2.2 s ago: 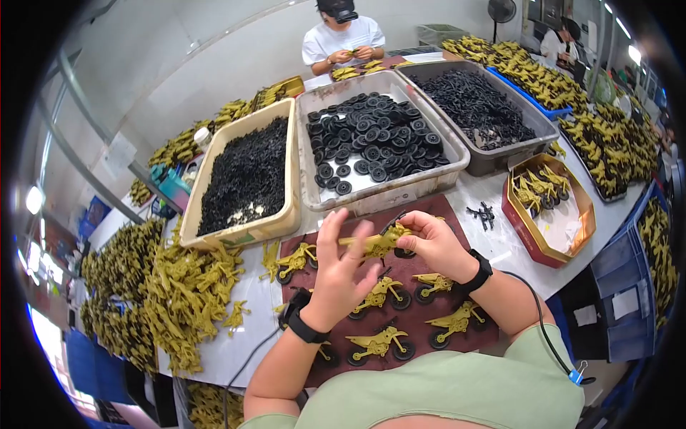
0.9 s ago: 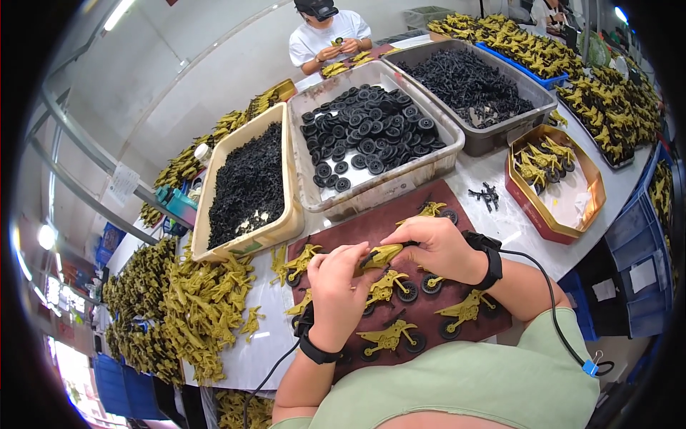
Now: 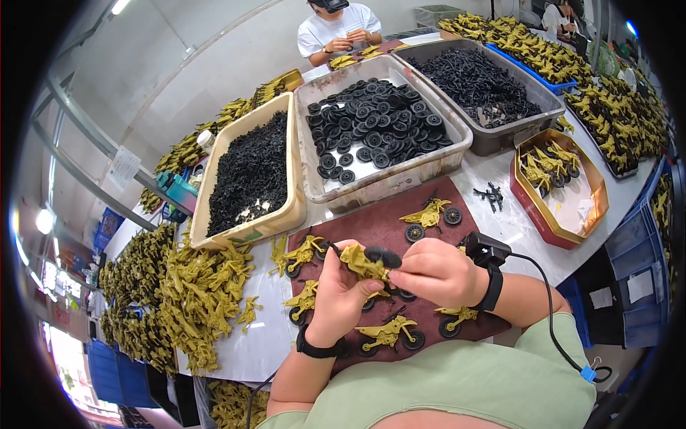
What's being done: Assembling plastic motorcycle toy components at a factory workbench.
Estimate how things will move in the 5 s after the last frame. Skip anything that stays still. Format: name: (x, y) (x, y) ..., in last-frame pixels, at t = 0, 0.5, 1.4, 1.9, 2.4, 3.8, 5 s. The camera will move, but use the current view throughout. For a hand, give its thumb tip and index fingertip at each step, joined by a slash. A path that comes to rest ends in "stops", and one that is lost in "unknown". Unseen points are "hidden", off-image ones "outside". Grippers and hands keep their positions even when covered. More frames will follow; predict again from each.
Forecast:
yellow toy motorcycle with black wheels: (366, 263) (366, 259) (373, 277) (366, 258) (373, 234) hidden (357, 233)
left hand: (384, 281)/(363, 246) (380, 275)/(359, 245) (381, 287)/(373, 265) (369, 265)/(361, 248) (372, 227)/(362, 201) (411, 223)/(414, 189) (421, 229)/(419, 216)
right hand: (404, 284)/(398, 276) (395, 291)/(407, 277) (406, 267)/(395, 256) (399, 263)/(390, 246) (423, 213)/(416, 195) (443, 198)/(441, 190) (462, 187)/(461, 184)

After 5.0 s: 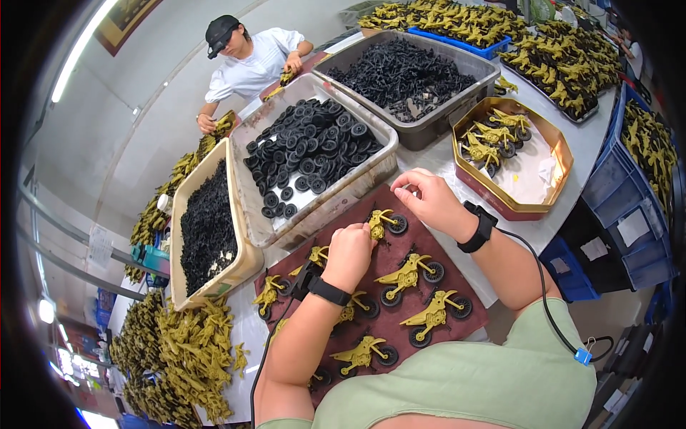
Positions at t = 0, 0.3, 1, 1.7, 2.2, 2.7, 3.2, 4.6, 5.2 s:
yellow toy motorcycle with black wheels: (377, 225) (379, 222) (387, 230) (389, 229) (388, 234) (393, 233) (385, 229) (360, 245) (358, 255)
left hand: (373, 243)/(367, 231) (372, 241)/(366, 233) (379, 256)/(375, 234) (381, 252)/(369, 237) (378, 254)/(370, 238) (382, 256)/(374, 238) (371, 261)/(360, 240) (357, 269)/(317, 240) (351, 268)/(345, 252)
right hand: (398, 193)/(398, 189) (403, 213)/(384, 202) (388, 235)/(377, 222) (387, 242)/(377, 222) (388, 249)/(375, 228) (390, 248)/(380, 227) (384, 256)/(388, 207) (385, 246)/(370, 230) (382, 258)/(369, 243)

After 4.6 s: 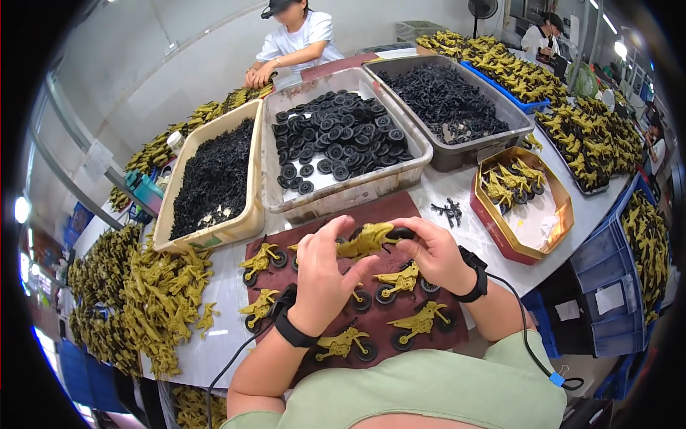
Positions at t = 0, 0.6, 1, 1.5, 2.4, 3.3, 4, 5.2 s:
yellow toy motorcycle with black wheels: (370, 239) (365, 247) (366, 256) (365, 258) (373, 250) (368, 261) (361, 274) (371, 285)
left hand: (370, 258)/(346, 217) (363, 256)/(362, 238) (380, 268)/(364, 244) (383, 270)/(365, 246) (358, 268)/(350, 244) (359, 277)/(349, 257) (369, 285)/(360, 261) (363, 290)/(370, 259)
right hand: (400, 244)/(391, 225) (397, 253)/(389, 236) (400, 256)/(394, 241) (397, 262)/(393, 247) (400, 248)/(392, 229) (387, 271)/(383, 250) (392, 273)/(387, 257) (393, 299)/(390, 298)

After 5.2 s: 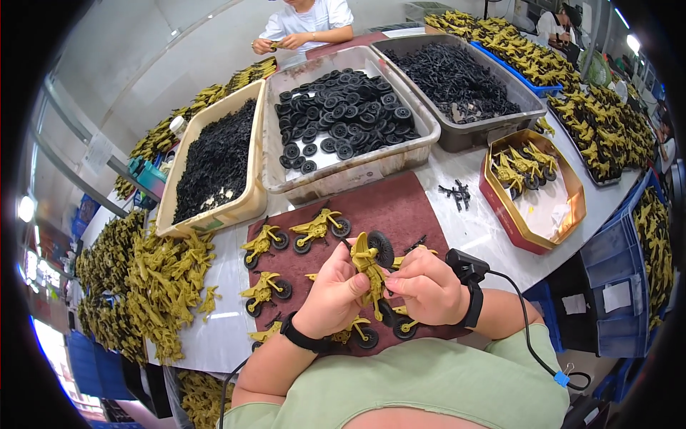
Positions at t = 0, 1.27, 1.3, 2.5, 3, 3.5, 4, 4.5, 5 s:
yellow toy motorcycle with black wheels: (371, 270) (372, 282) (372, 282) (366, 260) (363, 264) (360, 267) (358, 274) (360, 265) (369, 267)
left hand: (363, 276)/(371, 242) (356, 244)/(386, 272) (356, 244)/(386, 273) (372, 266)/(359, 239) (373, 271)/(353, 246) (371, 288)/(348, 240) (376, 290)/(347, 255) (360, 271)/(361, 223) (336, 301)/(334, 239)
right hand: (394, 285)/(390, 285) (389, 278)/(385, 270) (389, 278)/(385, 270) (388, 274)/(386, 263) (393, 279)/(390, 275) (426, 272)/(395, 244) (366, 312)/(360, 251) (392, 287)/(373, 219) (386, 276)/(388, 241)

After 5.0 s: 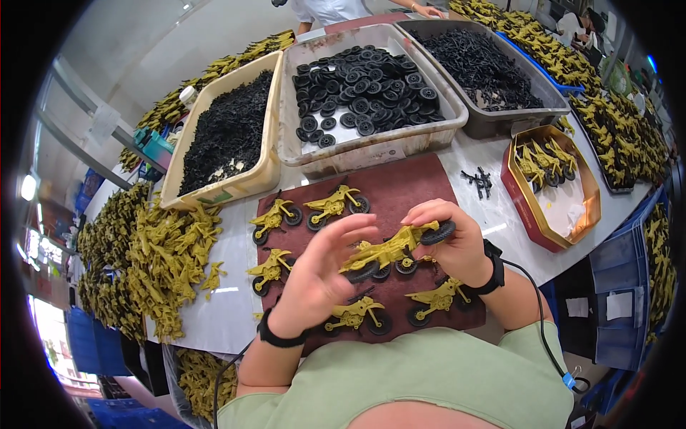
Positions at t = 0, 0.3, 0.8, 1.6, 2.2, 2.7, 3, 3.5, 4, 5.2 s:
yellow toy motorcycle with black wheels: (391, 250) (391, 260) (393, 270) (363, 232) (365, 263) (368, 264) (373, 263) (382, 266) (385, 243) (386, 262)
left hand: (361, 286)/(360, 217) (382, 286)/(378, 257) (386, 284)/(384, 263) (356, 265)/(374, 247) (383, 278)/(372, 252) (383, 275)/(370, 253) (381, 275)/(357, 229) (389, 279)/(380, 254) (366, 271)/(356, 243) (379, 275)/(368, 259)
right hand: (409, 261)/(414, 223) (396, 278)/(405, 246) (392, 288)/(396, 257) (402, 258)/(397, 251) (403, 263)/(398, 241) (403, 262)/(395, 248) (392, 274)/(393, 250) (390, 276)/(395, 246) (419, 246)/(402, 230) (395, 269)/(391, 246)

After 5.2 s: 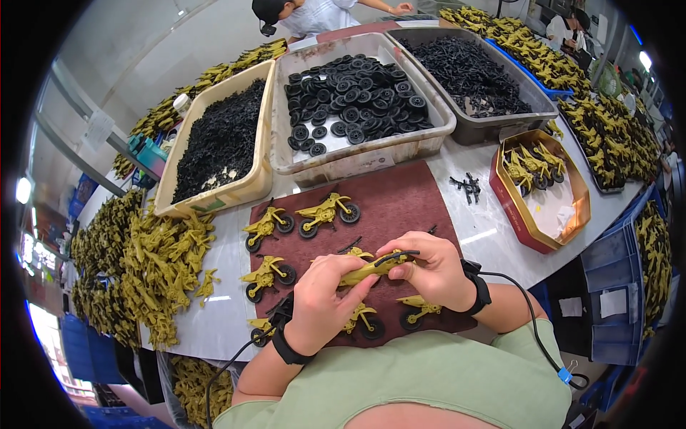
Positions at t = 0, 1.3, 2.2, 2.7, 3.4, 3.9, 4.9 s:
yellow toy motorcycle with black wheels: (377, 267) (392, 261) (387, 266) (386, 267) (385, 273) (383, 268) (370, 268)
left hand: (371, 280)/(359, 265) (370, 291)/(376, 260) (377, 284)/(370, 266) (359, 283)/(370, 264) (361, 280)/(374, 268) (360, 280)/(369, 264) (360, 287)/(350, 238)
right hand: (386, 274)/(382, 252) (405, 267)/(400, 242) (390, 286)/(390, 257) (390, 283)/(390, 256) (388, 294)/(396, 267) (389, 289)/(392, 263) (396, 271)/(385, 251)

